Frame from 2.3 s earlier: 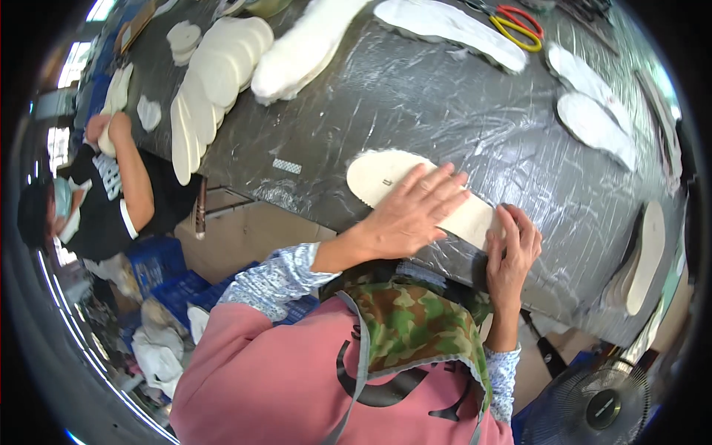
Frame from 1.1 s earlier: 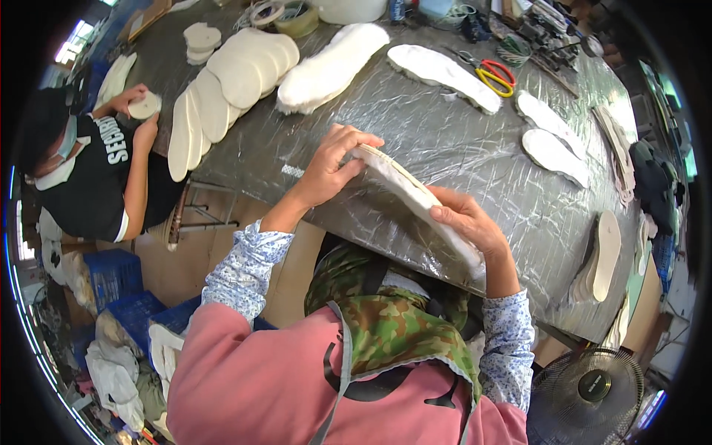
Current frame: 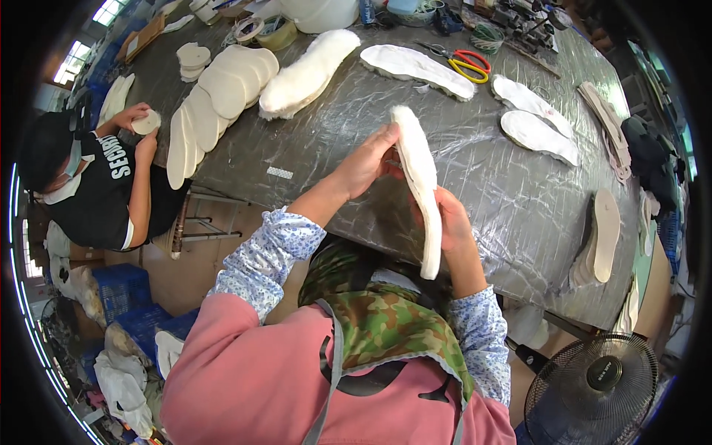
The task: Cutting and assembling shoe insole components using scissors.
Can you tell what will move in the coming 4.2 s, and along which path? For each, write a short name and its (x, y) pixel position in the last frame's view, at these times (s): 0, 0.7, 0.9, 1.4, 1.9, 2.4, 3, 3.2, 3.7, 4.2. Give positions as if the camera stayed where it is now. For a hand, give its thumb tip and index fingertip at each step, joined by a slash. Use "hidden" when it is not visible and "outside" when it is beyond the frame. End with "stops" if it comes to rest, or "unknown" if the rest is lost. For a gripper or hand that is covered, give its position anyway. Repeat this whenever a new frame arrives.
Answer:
fur-lined insole with beige backing: (421, 187) (424, 170) (428, 165) (385, 170) (384, 185) stops
left hand: (396, 126)/(414, 132) (417, 163)/(409, 121) (410, 170)/(408, 127) (359, 140)/(375, 135) (381, 147)/(378, 136) (405, 192)/(413, 159) (410, 176)/(408, 167) (400, 168)/(397, 165) (406, 172)/(403, 170) (411, 164)/(412, 143)
right hand: (429, 190)/(413, 186) (426, 181)/(412, 170) (442, 173)/(421, 159) (380, 186)/(391, 160) (426, 172)/(418, 162) (425, 181)/(416, 176) (422, 181)/(414, 182) (419, 178)/(411, 181) (419, 177)/(414, 178) (411, 186)/(411, 173)

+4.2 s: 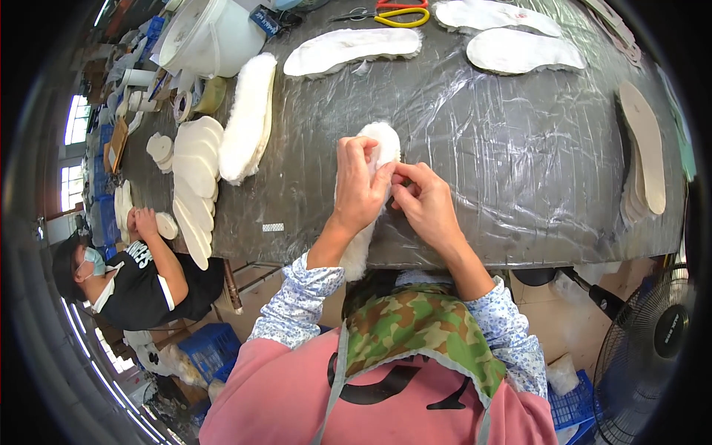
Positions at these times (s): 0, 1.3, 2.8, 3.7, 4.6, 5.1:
left hand: (385, 162)/(372, 140) (392, 168)/(373, 128) (367, 177)/(357, 138) (372, 189)/(356, 146) (367, 198)/(383, 159) (367, 192)/(378, 156)
right hand: (396, 186)/(390, 170) (388, 162)/(389, 155) (397, 157)/(394, 151) (392, 156)/(399, 161) (398, 163)/(412, 144) (393, 179)/(408, 150)

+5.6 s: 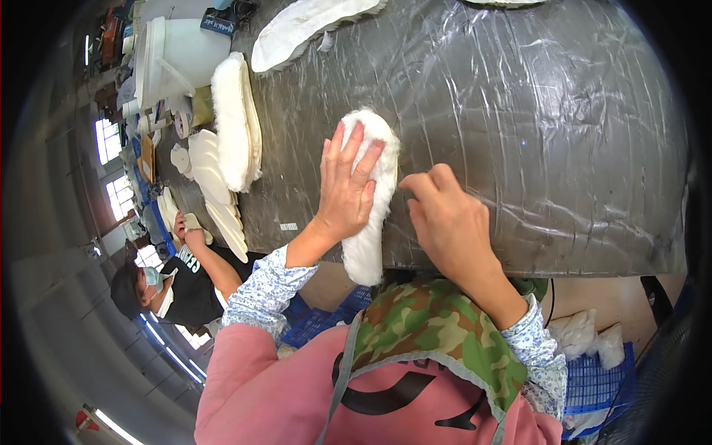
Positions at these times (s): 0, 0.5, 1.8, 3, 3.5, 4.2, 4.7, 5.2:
fur-lined insole with beige backing: (369, 195) (369, 201) (375, 175) (345, 197) (391, 184) (634, 110) hidden hidden
left hand: (372, 180)/(380, 143) (370, 188)/(358, 140) (402, 255)/(384, 226) (284, 233)/(268, 208) (312, 215)/(308, 180) (451, 279)/(473, 272) (383, 228)/(397, 222) (323, 194)/(331, 177)
right hand: (418, 203)/(416, 188) (413, 241)/(401, 212) (371, 131)/(364, 89) (441, 172)/(432, 147) (488, 95)/(473, 90) (639, 139)/(637, 102) unknown

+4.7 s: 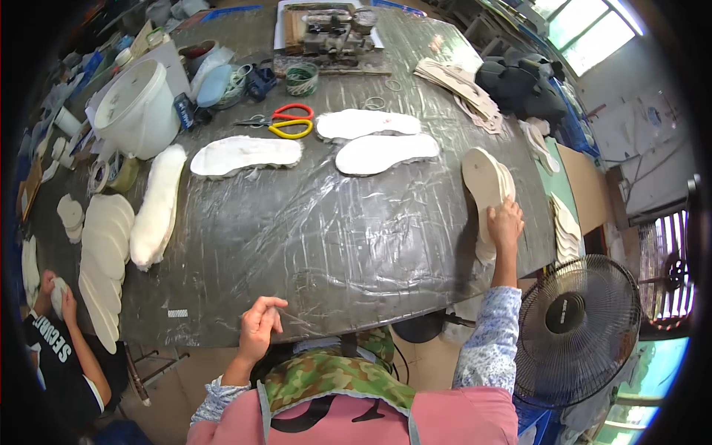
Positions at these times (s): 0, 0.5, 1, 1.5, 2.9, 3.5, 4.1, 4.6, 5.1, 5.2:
fur-lined insole with beige backing: (487, 195) (508, 207) (498, 211) stops
flat beige insole: hidden (112, 238) (112, 238) (116, 238) (214, 262) (292, 300) (286, 267) (281, 267) (287, 263) (287, 262)
left hand: (274, 309)/(285, 305) (231, 278)/(240, 266) (188, 270)/(190, 256) (137, 263)/(124, 252) (148, 279)/(149, 246) (233, 308)/(236, 297) (236, 285)/(234, 264) (237, 285)/(232, 267) (236, 290)/(232, 272) (233, 289)/(229, 272)
right hand: (495, 212)/(513, 198) (508, 225)/(518, 210) (291, 184)/(286, 174) (290, 231)/(285, 225) (319, 250)/(301, 256) (371, 312)/(371, 307) (383, 287)/(384, 290) (383, 283)/(384, 290) (377, 287)/(380, 286) (378, 289)/(383, 284)

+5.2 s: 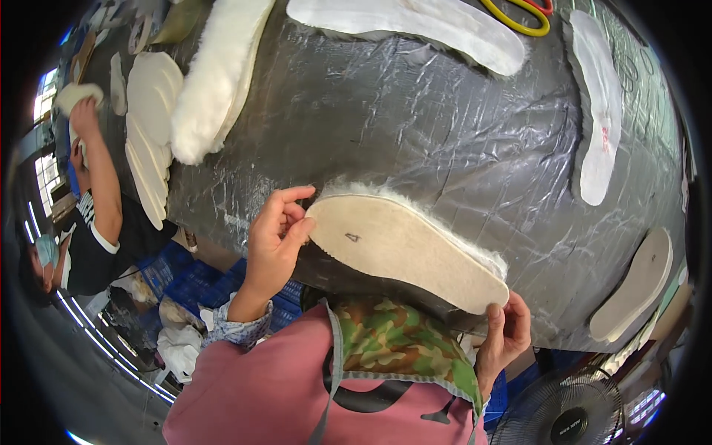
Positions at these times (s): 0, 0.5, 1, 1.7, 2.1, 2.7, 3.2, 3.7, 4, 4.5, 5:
flat beige insole: (406, 247) (405, 251) (410, 255) (407, 251) (408, 249) (405, 243) (410, 237) (407, 241) (417, 246) (417, 245) (426, 250)
white fur insole piece: (417, 215) (417, 215) (417, 215) (417, 215) (417, 215) (417, 215) (417, 215) (417, 215) (431, 224) (423, 221) (433, 218)
left hand: (311, 223)/(310, 194) (295, 219)/(295, 189) (284, 217)/(283, 188) (284, 217)/(283, 187) (293, 219)/(293, 187) (314, 224)/(317, 186) (322, 214)/(329, 193) (310, 213)/(319, 189) (395, 268)/(435, 232) (429, 284)/(483, 247) (433, 289)/(490, 252)
right hand: (492, 304)/(500, 295) (485, 302)/(495, 296) (484, 297)/(499, 292) (480, 292)/(496, 288) (486, 290)/(499, 286) (500, 288)/(503, 290) (505, 285)/(507, 285) (496, 288)/(501, 286) (489, 285)/(497, 282) (486, 283)/(493, 284) (506, 289)/(526, 277)

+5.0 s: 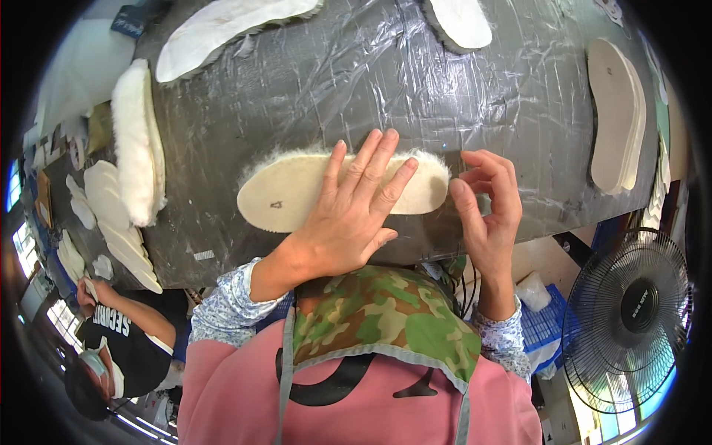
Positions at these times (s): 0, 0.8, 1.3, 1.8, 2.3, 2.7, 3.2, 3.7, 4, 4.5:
flat beige insole: (343, 189) (325, 168) (331, 179) (326, 193) (320, 208) hidden hidden hidden hidden (290, 301)
white fur insole piece: (343, 161) (340, 169) (339, 173) (323, 176) (333, 206) (341, 204) (344, 209) (329, 220) (349, 220) (343, 276)
left hand: (383, 226)/(403, 155) (246, 187)/(239, 158) (205, 180)/(230, 161) (215, 177)/(217, 163) (233, 220)/(230, 206) (240, 221)/(237, 199) (270, 225)/(242, 196) (267, 244)/(228, 216) (281, 252)/(235, 214) (275, 299)/(258, 310)
right hand: (454, 184)/(466, 159) (395, 194)/(363, 128) (383, 202)/(369, 174) (365, 180)/(351, 189) (384, 230)/(371, 207) (431, 189)/(411, 183) (424, 229)/(432, 192) (374, 252)/(354, 186) (298, 219)/(285, 183) (330, 290)/(301, 295)

